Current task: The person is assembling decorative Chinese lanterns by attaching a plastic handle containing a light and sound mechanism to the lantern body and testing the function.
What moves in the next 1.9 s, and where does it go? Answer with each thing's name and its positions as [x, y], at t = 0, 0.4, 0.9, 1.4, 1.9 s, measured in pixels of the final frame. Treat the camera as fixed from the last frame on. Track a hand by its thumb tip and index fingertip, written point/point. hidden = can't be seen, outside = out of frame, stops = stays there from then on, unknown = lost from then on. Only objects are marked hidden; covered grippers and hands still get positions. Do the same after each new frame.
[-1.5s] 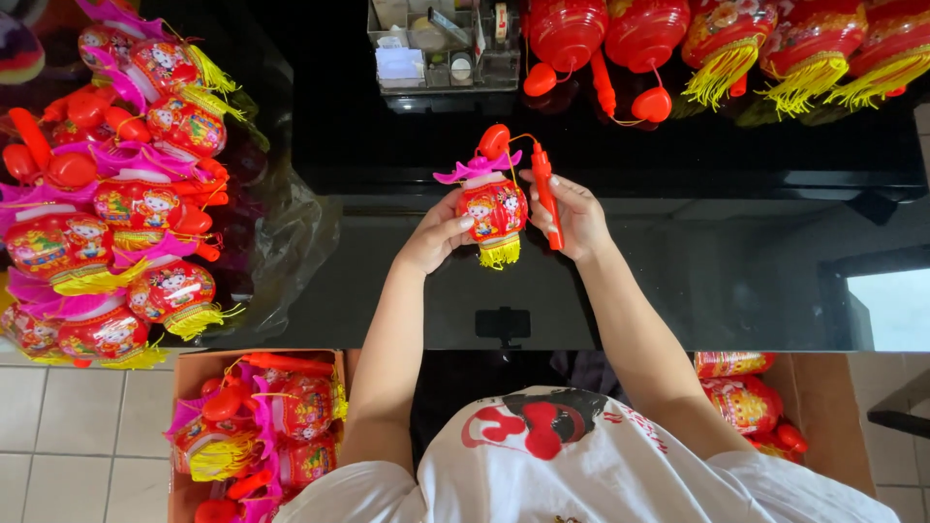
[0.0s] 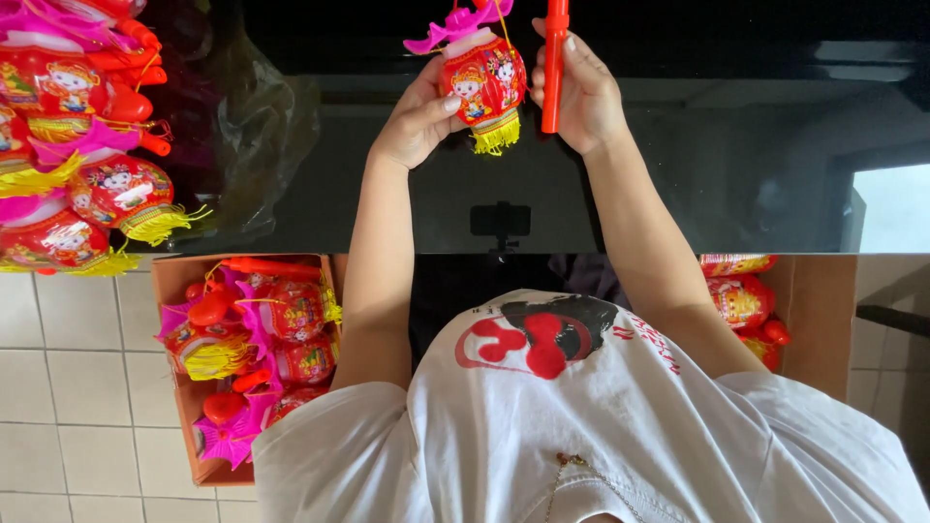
red toy lantern with pink top, yellow tassel and attached red handle: [484, 83] [494, 79] [550, 134] [546, 164] [507, 147]
left hand: [456, 102]/[469, 57] [474, 101]/[475, 62] [537, 192]/[530, 158] [534, 209]/[524, 198] [490, 166]/[501, 89]
right hand: [568, 41]/[537, 24] [564, 52]/[545, 42] [607, 191]/[600, 159] [592, 228]/[589, 210] [616, 166]/[593, 144]

